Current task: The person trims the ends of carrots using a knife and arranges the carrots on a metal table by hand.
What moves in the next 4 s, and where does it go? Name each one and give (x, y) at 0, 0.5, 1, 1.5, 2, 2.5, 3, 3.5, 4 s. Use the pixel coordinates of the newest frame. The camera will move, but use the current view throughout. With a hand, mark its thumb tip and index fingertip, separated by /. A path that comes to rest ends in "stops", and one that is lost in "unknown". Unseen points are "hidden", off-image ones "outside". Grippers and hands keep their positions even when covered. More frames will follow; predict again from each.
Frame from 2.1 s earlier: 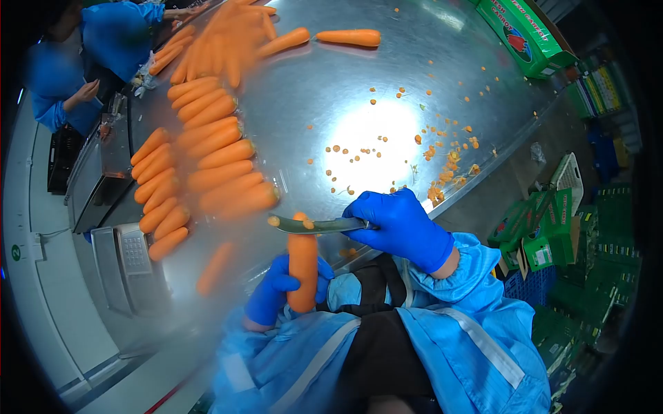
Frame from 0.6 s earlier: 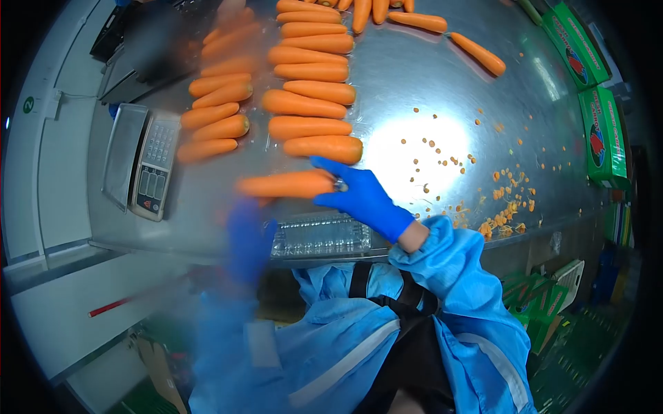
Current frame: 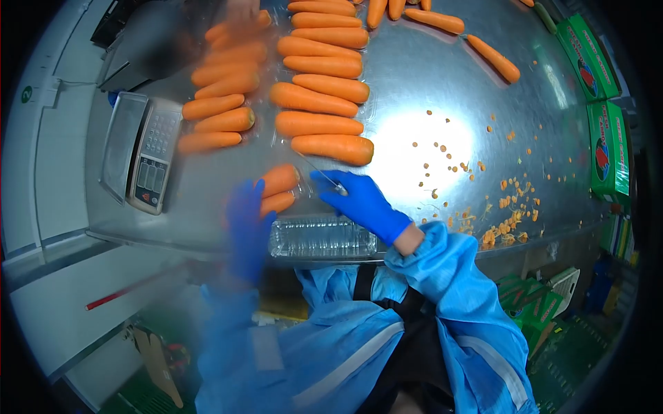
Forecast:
curved knife: (326, 177) (407, 216) (412, 210) (415, 212) (431, 221) (437, 221) stops
thick carrot: (271, 182) (220, 157) (231, 116) (235, 66) stops
slender carrot: (267, 206) (213, 177) (224, 133) (224, 85) stops
clear plastic tray: (269, 196) (218, 167) (227, 125) (230, 75) (235, 79) stops
clear plastic tray: hidden hidden hidden hidden (335, 234) (338, 237) (307, 211) (274, 187) (243, 166)
left hand: (272, 216)/(261, 185) (232, 185)/(213, 159) (241, 138)/(227, 117) (254, 80)/(237, 62) (321, 228)/(320, 211) (318, 226)/(322, 210) (278, 205)/(284, 191) (247, 185)/(255, 173) (222, 171)/(225, 157)
right hand: (323, 196)/(318, 177) (396, 237)/(393, 222) (400, 233)/(396, 218) (406, 233)/(403, 219) (420, 238)/(418, 225) stops

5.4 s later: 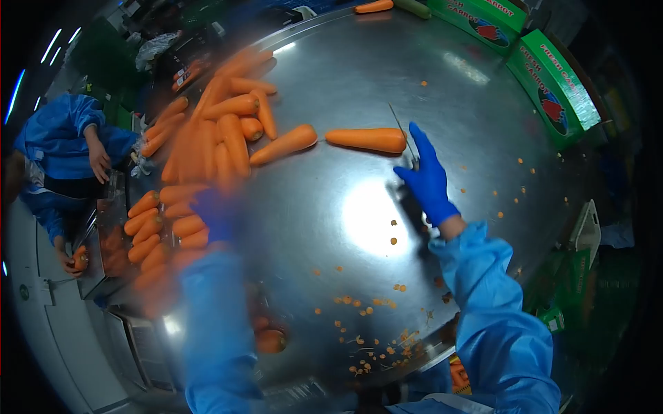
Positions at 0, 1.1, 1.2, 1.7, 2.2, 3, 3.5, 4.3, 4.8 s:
curved knife: (408, 147) (401, 199) (409, 241) (394, 384) outside outside (409, 364) (375, 399) (287, 400)
long tapered carrot: (367, 139) (367, 185) (369, 228) (352, 384) outside outside outside outside outside
plump carrot: hidden (284, 303) (300, 323) (338, 365) outside outside outside outside (241, 410)
left hand: (234, 197)/(213, 194) (224, 296)/(255, 279) (243, 294)/(279, 289) (351, 377)/(337, 339) outside/(361, 407) outside outside outside/(232, 384) outside/(238, 397)
right hand: (400, 168)/(415, 126) (386, 205)/(382, 214) (396, 259)/(386, 258) (374, 409)/(382, 383) outside outside (401, 384)/(399, 388) outside/(347, 398) outside/(285, 403)

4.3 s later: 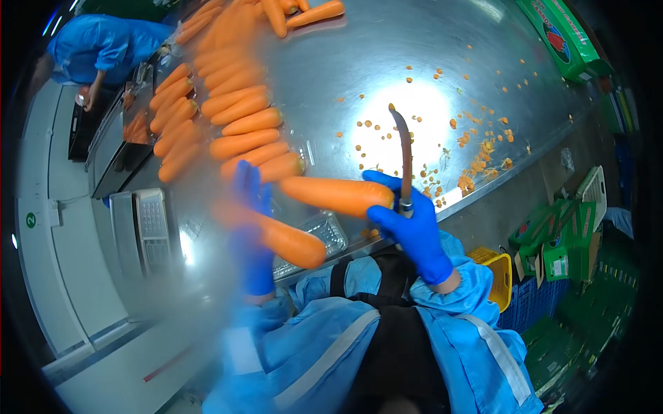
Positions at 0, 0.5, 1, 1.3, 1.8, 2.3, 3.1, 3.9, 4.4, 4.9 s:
curved knife: (406, 171) (302, 199) (388, 192) (402, 190) (400, 191) (394, 194) (427, 114) (328, 1) (419, 60) (437, 131)
long tapered carrot: (280, 238) (241, 244) (203, 198) (202, 199) (184, 187) stops
plump carrot: (338, 196) (252, 224) (203, 180) (202, 180) (188, 169) stops
large carrot: (316, 13) (316, 13) (316, 13) (316, 13) (316, 13) (316, 13) (316, 13) (312, 17) (383, 65) (380, 132)
smooth carrot: hidden (275, 17) (275, 17) (275, 17) (275, 17) (275, 17) (275, 17) (273, 12) (288, 58) (332, 129)
clear plastic tray: hidden (186, 198) (194, 195) (195, 191) (182, 177) (183, 179) hidden hidden hidden hidden
left hand: (255, 225)/(243, 169) (250, 248)/(242, 215) (211, 201)/(191, 175) (209, 209)/(186, 184) (205, 194)/(189, 180) (229, 246)/(225, 244) (281, 66)/(273, 60) (287, 28)/(272, 28) (260, 57)/(261, 62) (287, 104)/(314, 103)
right hand: (369, 211)/(373, 179) (300, 234)/(297, 212) (383, 217)/(380, 207) (388, 211)/(383, 206) (388, 211)/(382, 204) (387, 216)/(380, 210) (413, 135)/(404, 130) (334, 14)/outside (400, 67)/(401, 76) (407, 158)/(405, 138)

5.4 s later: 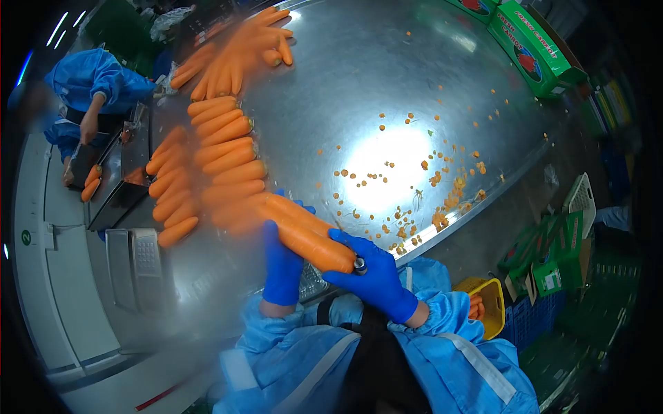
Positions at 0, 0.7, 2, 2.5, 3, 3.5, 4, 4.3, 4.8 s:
curved knife: (354, 257) (326, 273) (390, 213) (351, 248) (396, 196) (307, 241) (254, 226) (234, 232) (222, 234)
large carrot: (309, 244) (304, 270) (299, 249) (283, 250) (296, 258) (262, 257) (237, 251) (224, 260) (230, 277)
smooth carrot: (298, 216) (303, 247) (278, 269) (265, 276) (270, 276) (246, 287) (200, 278) (195, 276) (184, 280)
left hand: (272, 220)/(284, 196) (327, 278)/(308, 236) (259, 236)/(277, 214) (239, 237)/(256, 215) (239, 250)/(256, 217) (216, 269)/(228, 226) (215, 280)/(198, 270) (217, 279)/(195, 264) (237, 282)/(210, 259)
right hand: (327, 277)/(339, 233) (351, 275)/(348, 259) (381, 231)/(381, 235) (328, 277)/(336, 227) (381, 208)/(382, 205) (291, 257)/(289, 261) (245, 256)/(251, 241) (226, 257)/(236, 251) (214, 254)/(221, 262)

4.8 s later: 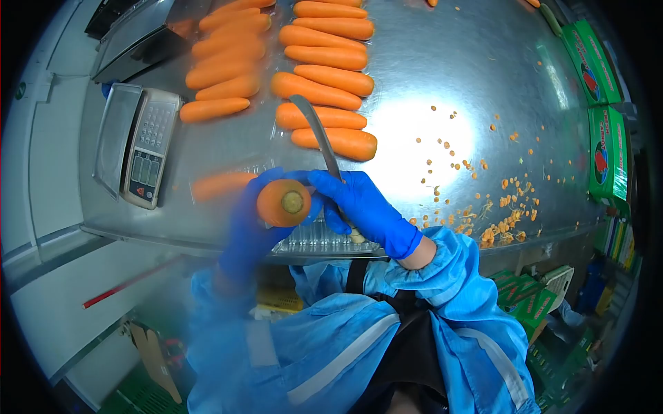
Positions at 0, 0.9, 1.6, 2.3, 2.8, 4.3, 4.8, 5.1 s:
curved knife: (327, 153) (350, 187) (354, 199) (366, 205) (387, 204) (413, 209) (427, 221) (425, 221)
large carrot: (284, 203) (242, 166) (238, 172) (240, 191) (226, 141) (238, 54) stops
smooth carrot: (225, 185) (225, 185) (216, 193) (225, 217) (214, 168) (220, 76) stops
clear plastic tray: (233, 184) (233, 184) (232, 188) (238, 204) (222, 154) (229, 66) stops
clear plastic tray: (326, 236) (326, 236) (326, 236) (326, 236) (326, 236) (338, 239) (347, 240) (342, 236)
left hand: (299, 216)/(276, 173) (260, 182)/(241, 146) (253, 190)/(231, 153) (257, 214)/(226, 184) (242, 173)/(213, 141) (310, 223)/(307, 210) (311, 223)/(313, 211) (303, 220)/(307, 207)
right hand: (309, 179)/(299, 188) (342, 220)/(330, 211) (347, 231)/(337, 224) (359, 235)/(348, 228) (376, 230)/(366, 226) (403, 233)/(394, 225) (413, 243)/(406, 231) (412, 242)/(405, 232)

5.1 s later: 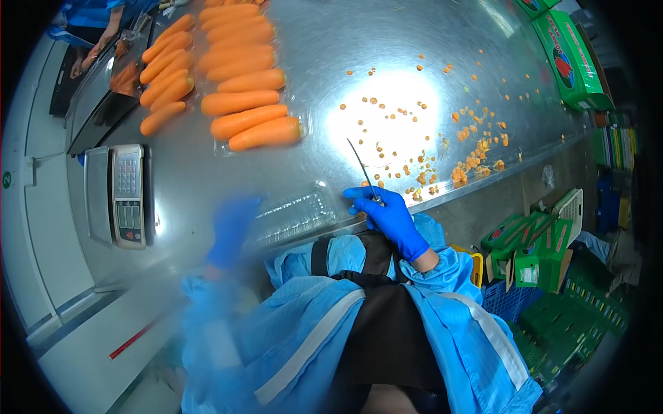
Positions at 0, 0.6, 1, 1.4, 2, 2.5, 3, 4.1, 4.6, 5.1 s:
curved knife: (366, 176) (366, 177) (368, 176) (368, 168) (365, 158) (375, 137) (357, 156) (429, 89) hidden hidden
clear plastic tray: (290, 216) (292, 216) (289, 217) (297, 204) (294, 189) (297, 172) (228, 163) hidden hidden hidden
left hand: (257, 214)/(256, 201) (256, 217)/(253, 207) (258, 217)/(257, 208) (260, 214)/(255, 197) (262, 207)/(263, 194) (316, 219)/(297, 176) (222, 187)/(220, 181) (303, 7)/outside outside (347, 25)/(332, 12)
right hand: (359, 201)/(350, 194) (360, 201)/(352, 194) (361, 196)/(354, 190) (356, 192)/(347, 184) (352, 179)/(339, 173) (355, 154)/(343, 145) (340, 175)/(327, 171) (420, 106)/(408, 104) (487, 163)/(484, 160) (487, 164)/(484, 160)

